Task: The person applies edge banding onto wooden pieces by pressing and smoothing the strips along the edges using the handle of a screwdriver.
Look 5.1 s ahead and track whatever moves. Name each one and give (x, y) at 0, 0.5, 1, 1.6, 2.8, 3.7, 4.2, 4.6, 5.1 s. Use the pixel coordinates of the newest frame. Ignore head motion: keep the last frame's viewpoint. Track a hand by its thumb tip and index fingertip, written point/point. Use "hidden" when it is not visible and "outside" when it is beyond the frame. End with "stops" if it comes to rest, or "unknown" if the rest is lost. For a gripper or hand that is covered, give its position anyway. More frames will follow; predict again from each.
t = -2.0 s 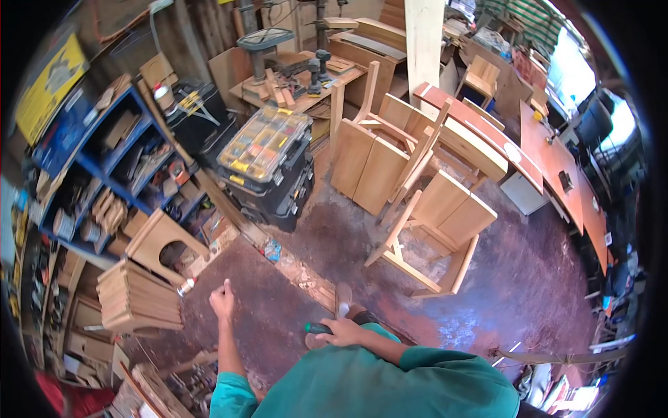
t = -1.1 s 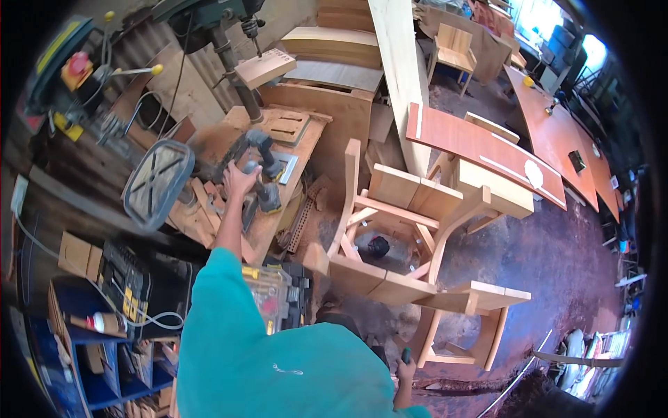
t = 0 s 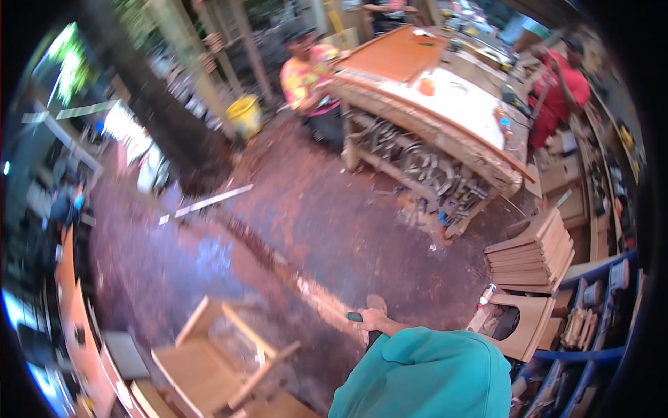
green and black screwdriver: (355, 317) (408, 245) (402, 245) (419, 216) (475, 150) (449, 133) (405, 111) (398, 111) (403, 113)
yellow and black cordless drill: hidden (197, 122) (318, 12) (361, 5) hidden hidden hidden hidden hidden
long reddish-brown banded wood strip: (440, 117) (440, 117) (440, 117) (440, 117) (415, 116) (396, 113) (390, 117) (405, 118) (378, 90)
left hand: (287, 359)/(273, 358) (235, 141)/(217, 136) (303, 7)/outside outside (371, 105)/(378, 102) (370, 104)/(376, 101) (374, 107)/(378, 104) (368, 106)/(375, 102) (309, 82)/(305, 75)
right hand: (358, 326)/(357, 315) (405, 249)/(411, 248) (397, 238)/(403, 250) (418, 207)/(418, 223) (473, 144)/(477, 161) (445, 129)/(449, 142) (400, 108)/(404, 119) (394, 108)/(400, 118) (400, 109)/(407, 119)

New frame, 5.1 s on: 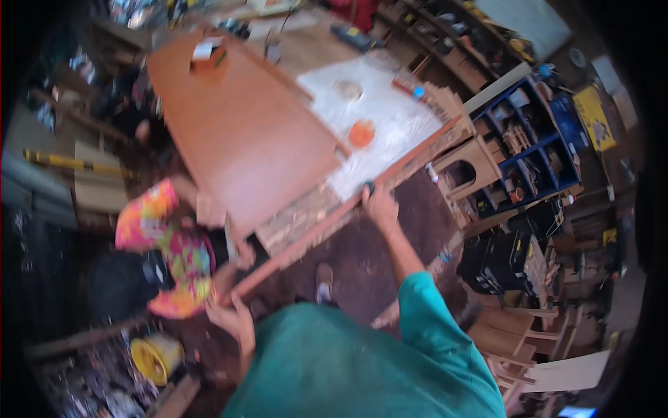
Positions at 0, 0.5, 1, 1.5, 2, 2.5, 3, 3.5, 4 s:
green and black screwdriver: (368, 188) (341, 204) (291, 256) (242, 291) (239, 294) (232, 290) (253, 271) (235, 285) (259, 263)
left hand: (234, 294)/(208, 294) (231, 295)/(231, 290) (232, 291)/(238, 286) (208, 297)/(239, 284) (214, 293)/(235, 282) (215, 290)/(229, 283) (228, 289)/(231, 282) (227, 290)/(229, 283) (225, 284)/(229, 281)
right hand: (365, 189)/(378, 189) (336, 204)/(354, 209) (284, 259)/(305, 260) (236, 297)/(257, 294) (234, 301)/(254, 298) (228, 299)/(246, 291) (246, 282)/(265, 273) (234, 292)/(252, 284) (256, 271)/(276, 265)

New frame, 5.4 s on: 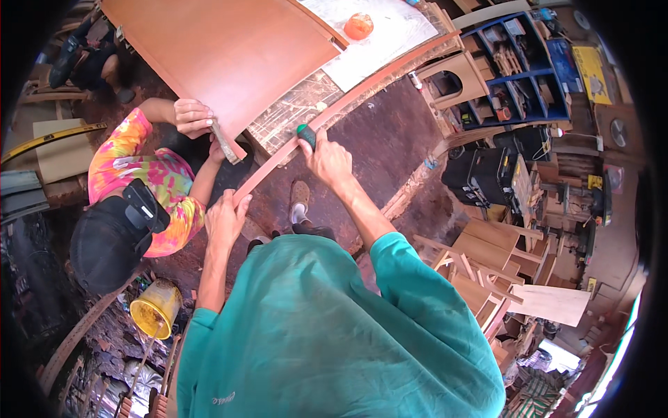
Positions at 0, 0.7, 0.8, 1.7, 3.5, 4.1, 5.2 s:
green and black screwdriver: (306, 136) (390, 109) (416, 122) (414, 88) (400, 79) (393, 80) (430, 50)
long reddish-brown banded wood strip: (336, 108) (344, 98) (342, 102) (364, 107) (364, 108) (383, 88) (391, 82)
left hand: (248, 198)/(232, 196) (243, 200)/(230, 202) (243, 205)/(230, 208) (246, 206)/(238, 210) (252, 224)/(246, 225) (355, 122)/(350, 105) (364, 109)/(362, 96)
right hand: (302, 140)/(322, 140) (386, 111)/(398, 112) (412, 122)/(422, 127) (412, 88)/(422, 96) (398, 78)/(405, 81) (392, 79)/(401, 85) (428, 47)/(435, 57)

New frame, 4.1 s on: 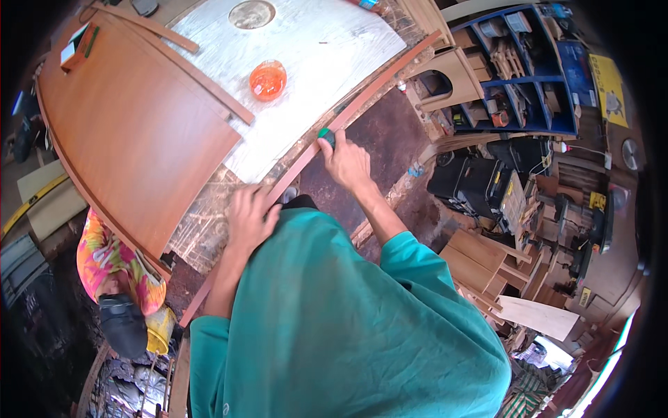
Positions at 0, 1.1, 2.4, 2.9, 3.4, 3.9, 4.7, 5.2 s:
green and black screwdriver: (327, 137) (392, 71) hidden (435, 37) (397, 58) (326, 123) (296, 129) (276, 164)
long reddish-brown banded wood strip: (309, 155) (330, 131) (350, 125) (344, 122) (339, 113) (317, 133) (286, 136) (263, 187)
left hand: (274, 208)/(266, 189) (288, 184)/(287, 165) (280, 198)/(276, 185) (278, 193)/(277, 179) (286, 181)/(283, 163) (292, 167)/(288, 144) (190, 314)/(179, 306) (182, 301)/(178, 291)
right hand: (322, 140)/(339, 139) (388, 68)/(400, 78) (446, 37)/(450, 48) (432, 31)/(438, 39) (396, 54)/(400, 70) (322, 121)/(330, 136) (292, 130)/(303, 134) (268, 168)/(290, 169)

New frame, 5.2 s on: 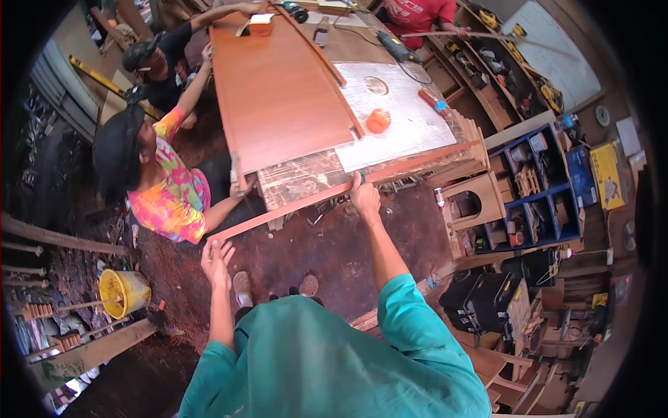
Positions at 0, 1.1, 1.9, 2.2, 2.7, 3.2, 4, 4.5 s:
green and black screwdriver: (360, 178) (256, 226) (365, 187) (354, 179) (400, 162) (442, 148) (482, 152) (465, 151)
long reddish-brown banded wood strip: (344, 188) (323, 195) (375, 166) (371, 167) (399, 163) (386, 160) (393, 180) (394, 184)
left hand: (213, 241)/(211, 237) (221, 237)/(231, 233) (203, 224)/(205, 221) (201, 220)/(191, 217) (352, 186)/(355, 176) (306, 160)/(296, 154) (307, 172)/(297, 164) (309, 176)/(301, 168)
right hand: (357, 173)/(364, 190) (246, 227)/(266, 235) (361, 189)/(370, 188) (349, 184)/(356, 172) (397, 166)/(402, 158) (441, 152)/(443, 146) (480, 151)/(481, 150) (467, 154)/(467, 147)

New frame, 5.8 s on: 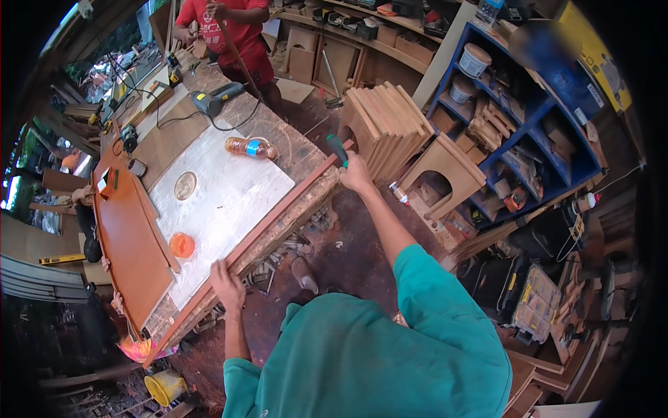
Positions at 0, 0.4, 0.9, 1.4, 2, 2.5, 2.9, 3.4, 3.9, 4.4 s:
green and black screwdriver: (337, 149) (318, 180) (324, 188) (355, 155) (352, 154) (344, 153) (355, 137) (340, 154) (348, 141) (340, 152)
long reddish-brown banded wood strip: (245, 246) (244, 245) (259, 232) (260, 239) (257, 233) (245, 243) (244, 244) (251, 236) stops
left hand: (231, 275)/(220, 262) (248, 276)/(228, 258) (293, 216)/(288, 202) (289, 209)/(287, 207) (293, 226)/(278, 213) (294, 227)/(280, 206) (296, 228)/(280, 205) (291, 234)/(277, 210) stops
right hand: (338, 166)/(346, 149) (331, 200)/(333, 180) (337, 206)/(341, 186) (370, 175)/(369, 160) (374, 172)/(364, 154) (362, 167)/(353, 152) (377, 152)/(362, 135) (365, 160)/(356, 147) (366, 162)/(357, 144) (361, 176)/(348, 156)

